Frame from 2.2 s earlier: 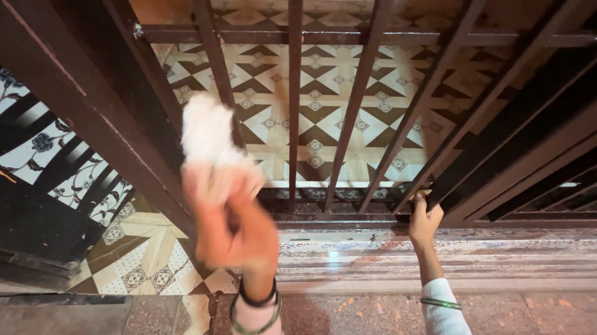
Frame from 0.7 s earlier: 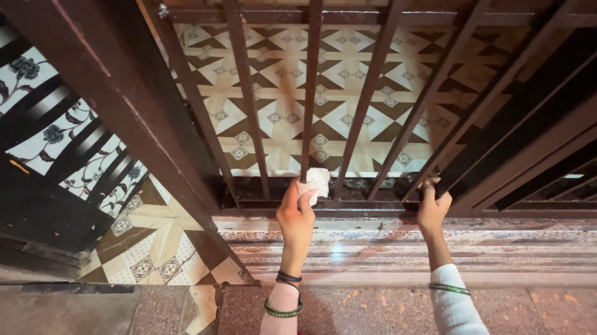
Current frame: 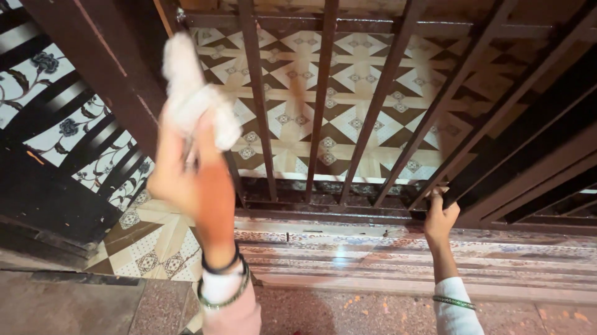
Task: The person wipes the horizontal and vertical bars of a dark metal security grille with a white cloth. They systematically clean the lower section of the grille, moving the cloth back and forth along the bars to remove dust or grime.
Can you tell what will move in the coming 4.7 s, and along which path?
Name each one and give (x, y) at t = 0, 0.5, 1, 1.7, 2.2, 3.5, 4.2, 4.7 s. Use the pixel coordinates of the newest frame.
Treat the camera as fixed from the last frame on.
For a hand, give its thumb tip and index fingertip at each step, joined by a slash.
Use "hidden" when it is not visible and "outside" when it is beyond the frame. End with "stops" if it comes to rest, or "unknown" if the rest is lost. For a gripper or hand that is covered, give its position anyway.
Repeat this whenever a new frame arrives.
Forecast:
white cloth: (194, 95) (273, 97) (277, 176) (256, 196) (253, 189) (292, 194) (292, 193) (299, 218)
left hand: (204, 120)/(194, 100) (270, 104)/(258, 90) (279, 180)/(270, 173) (254, 209)/(255, 195) (268, 217)/(262, 185) (295, 209)/(300, 185) (295, 204)/(299, 182) (308, 229)/(302, 210)

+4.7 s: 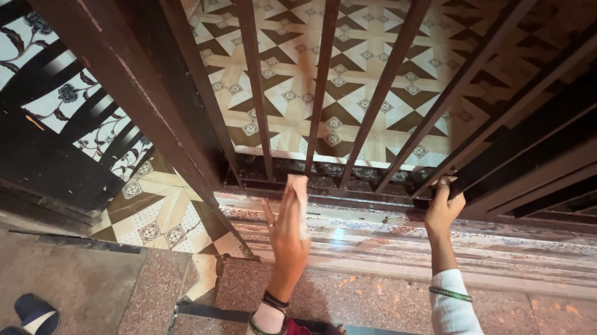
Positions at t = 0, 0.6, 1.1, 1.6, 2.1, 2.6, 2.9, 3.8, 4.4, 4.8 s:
white cloth: (297, 197) (328, 178) (326, 181) (325, 182) (325, 181) (325, 183) (325, 178) (317, 204) (362, 183) (359, 181)
left hand: (305, 209)/(300, 190) (327, 192)/(332, 170) (326, 195)/(331, 171) (325, 200)/(331, 173) (327, 200)/(331, 175) (325, 204)/(331, 176) (326, 197)/(330, 172) (323, 219)/(314, 197) (363, 201)/(367, 178) (369, 202)/(366, 178)

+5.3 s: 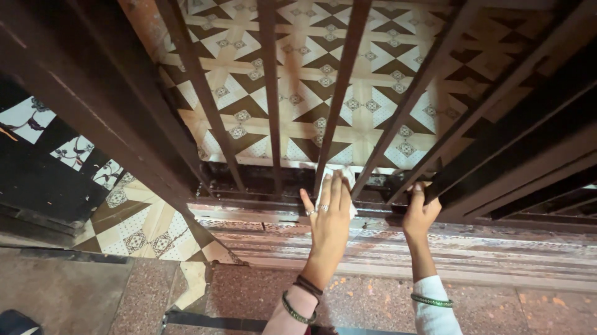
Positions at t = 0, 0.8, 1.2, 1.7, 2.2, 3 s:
white cloth: (338, 188) (370, 190) (370, 190) (370, 188) (402, 215) (403, 252)
left hand: (340, 205)/(343, 184) (374, 203)/(371, 178) (374, 209)/(377, 187) (376, 198)/(373, 178) (413, 235)/(419, 215) (393, 311)/(401, 268)
right hand: (419, 186)/(414, 187) (411, 186)/(407, 186) (413, 185)/(409, 185) (417, 186)/(411, 182) (427, 198)/(428, 179) (408, 266)/(394, 254)

